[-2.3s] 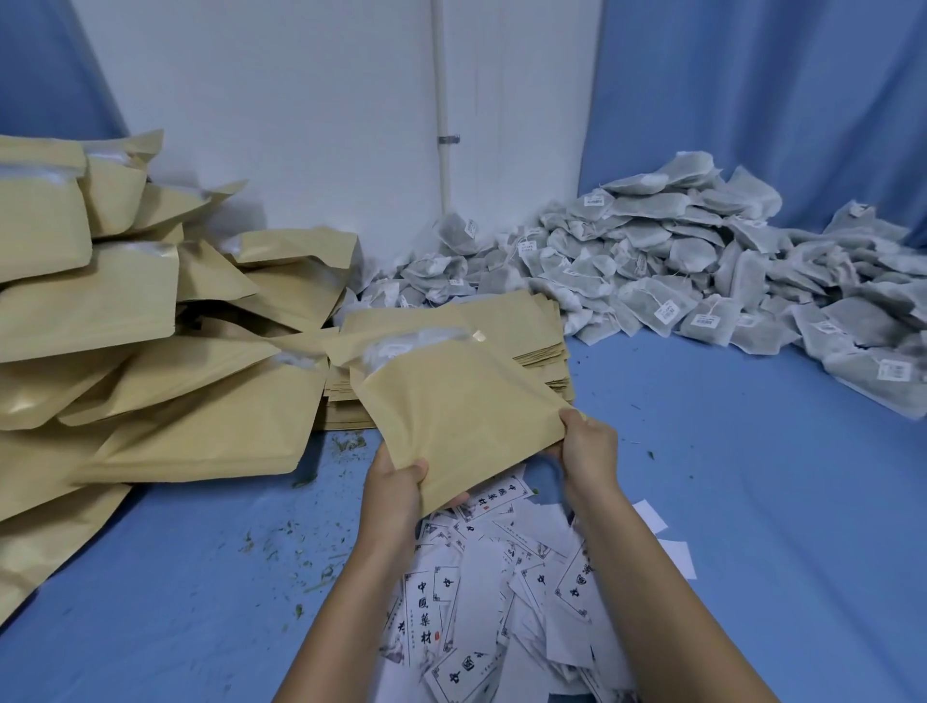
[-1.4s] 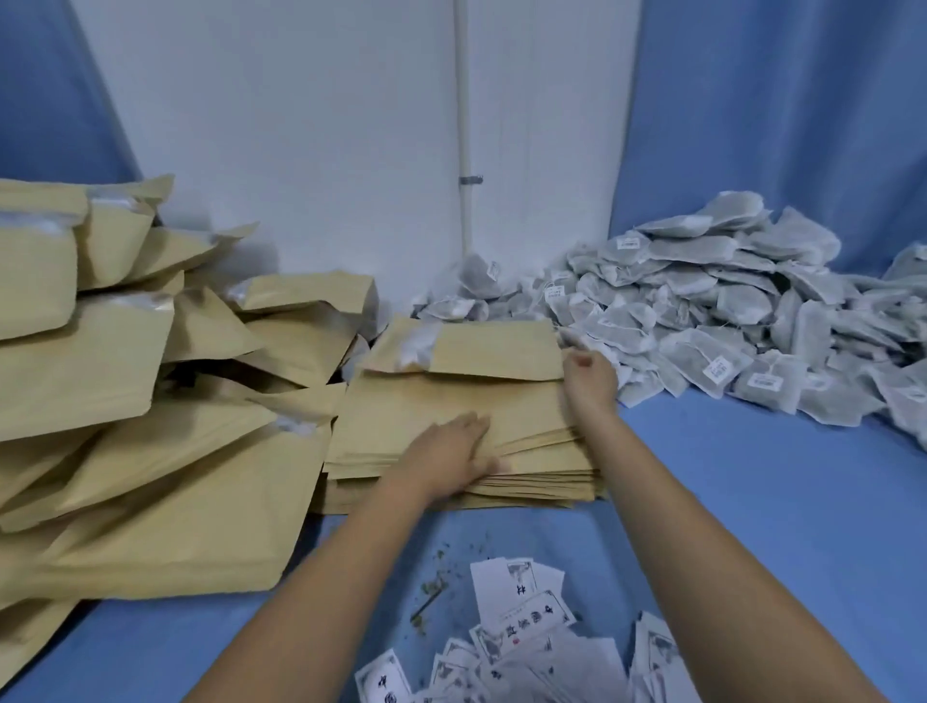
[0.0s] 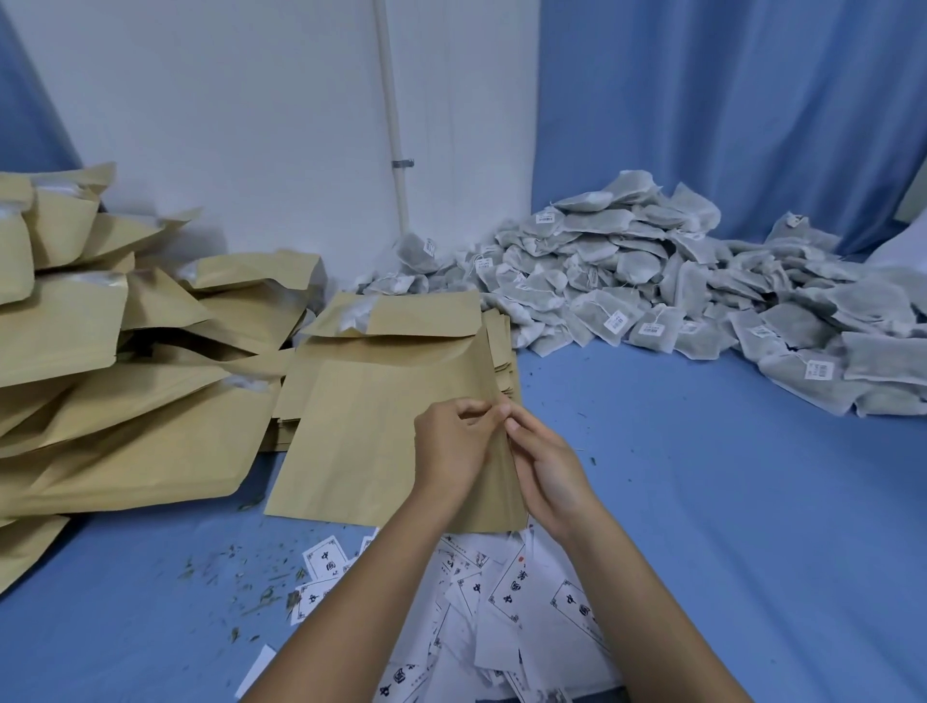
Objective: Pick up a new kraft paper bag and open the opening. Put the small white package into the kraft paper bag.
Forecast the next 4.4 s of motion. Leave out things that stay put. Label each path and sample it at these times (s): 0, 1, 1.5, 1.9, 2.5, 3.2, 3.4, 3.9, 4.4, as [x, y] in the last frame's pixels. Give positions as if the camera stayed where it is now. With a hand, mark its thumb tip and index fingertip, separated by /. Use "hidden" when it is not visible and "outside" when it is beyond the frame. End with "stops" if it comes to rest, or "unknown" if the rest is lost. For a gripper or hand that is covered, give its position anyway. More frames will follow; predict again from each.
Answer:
kraft paper bag with window: [394, 432] [435, 359] [481, 336] [511, 321] [547, 303] [448, 337] [440, 341] [376, 357] [369, 359]
bunch of small white packages: [818, 377] [818, 377] [818, 377] [818, 377] [843, 362] [636, 372] [613, 362] [516, 391] [577, 360]
left hand: [506, 402]/[504, 407] [475, 384]/[485, 378] unknown
right hand: [503, 427]/[491, 400] [545, 413]/[549, 415] unknown

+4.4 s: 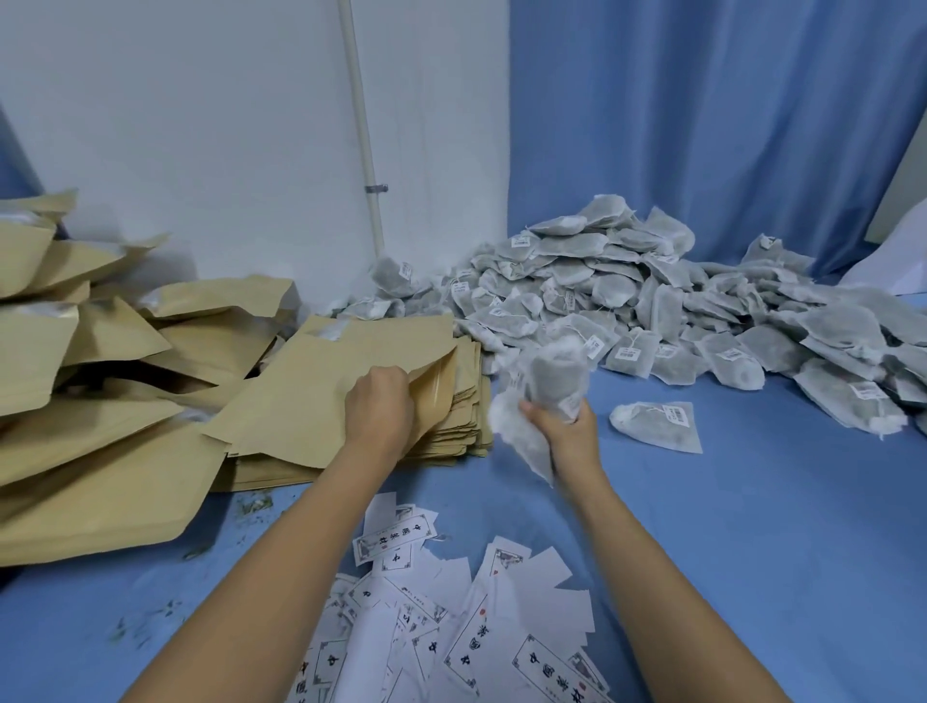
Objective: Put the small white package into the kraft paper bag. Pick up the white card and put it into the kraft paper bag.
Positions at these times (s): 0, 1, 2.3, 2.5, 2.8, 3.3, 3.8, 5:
kraft paper bag with window: [327, 393] [372, 372] [428, 348] [428, 350] [406, 359] [302, 418] [289, 423] [331, 411]
bunch of small white packages: [540, 394] [456, 388] hidden hidden hidden hidden hidden hidden
small white package: [656, 425] [656, 425] [606, 370] [589, 372] [552, 349] hidden hidden hidden
small white package: [585, 338] [585, 338] [585, 338] [567, 340] [534, 307] hidden hidden hidden
left hand: [379, 391]/[392, 397] [428, 382]/[442, 389] [491, 308]/[498, 311] [488, 311]/[502, 317] [453, 317]/[464, 324] [339, 374]/[356, 375] [300, 361]/[310, 382] [370, 424]/[388, 409]
right hand: [520, 404]/[532, 386] [449, 346]/[437, 344] [601, 356]/[623, 359] [587, 364]/[595, 371] [544, 332]/[554, 330] [355, 415]/[345, 426] [391, 515]/[397, 525] [422, 372]/[374, 379]

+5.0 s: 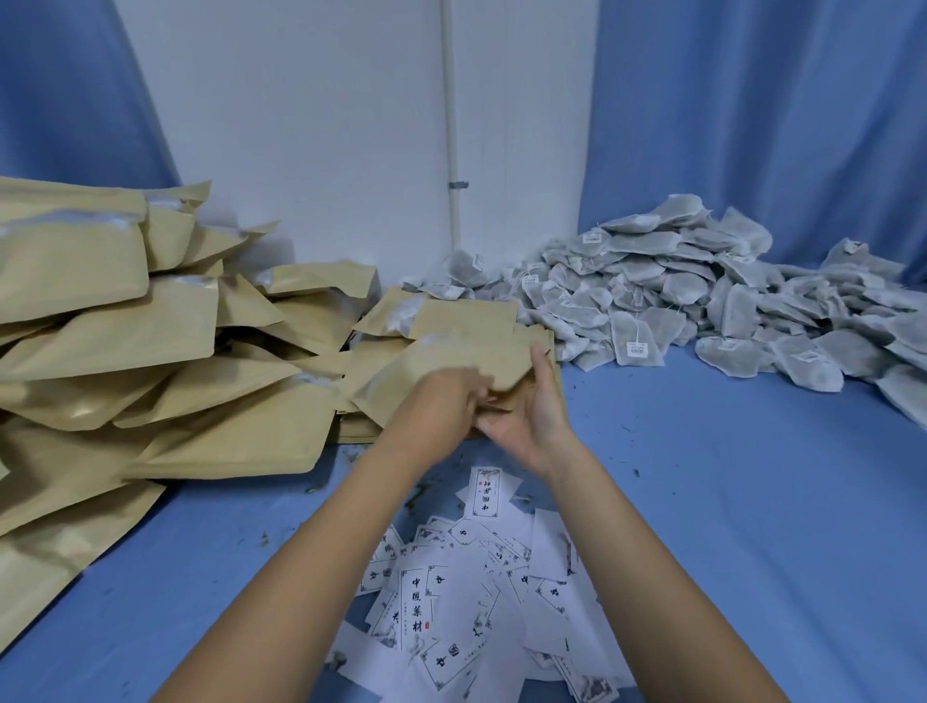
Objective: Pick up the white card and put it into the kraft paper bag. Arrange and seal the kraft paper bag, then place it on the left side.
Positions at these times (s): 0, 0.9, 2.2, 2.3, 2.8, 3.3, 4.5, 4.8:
kraft paper bag with window: [442, 374] [440, 385] [439, 410] [439, 413] [433, 415] [424, 403] [431, 414] [433, 418]
left hand: [474, 387]/[487, 377] [439, 375]/[446, 372] [424, 445]/[389, 427] [431, 458]/[413, 462] [419, 475]/[393, 451] [423, 465]/[395, 440] [433, 473]/[404, 450] [406, 461]/[400, 442]
right hand: [525, 344]/[478, 349] [445, 434]/[443, 439] [508, 429]/[501, 425] [509, 427]/[501, 422] [520, 448]/[526, 460] [507, 444]/[515, 453] [459, 470]/[466, 475] [451, 474]/[467, 490]

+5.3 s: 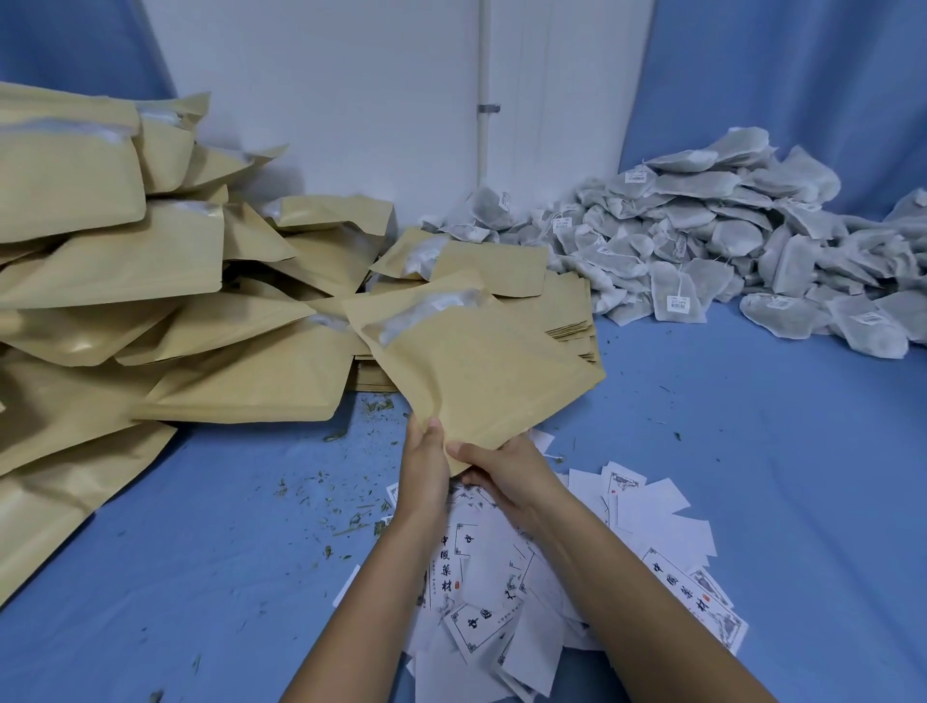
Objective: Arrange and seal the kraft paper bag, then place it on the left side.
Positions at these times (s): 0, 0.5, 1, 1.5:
kraft paper bag with window: [468, 365] [462, 369] [457, 348] [354, 251]
left hand: [436, 419]/[442, 396] [428, 420]/[433, 397] [403, 409]/[415, 382] [275, 287]/[281, 274]
right hand: [450, 450]/[449, 448] [484, 424]/[489, 428] [542, 380]/[547, 394] [434, 291]/[427, 276]

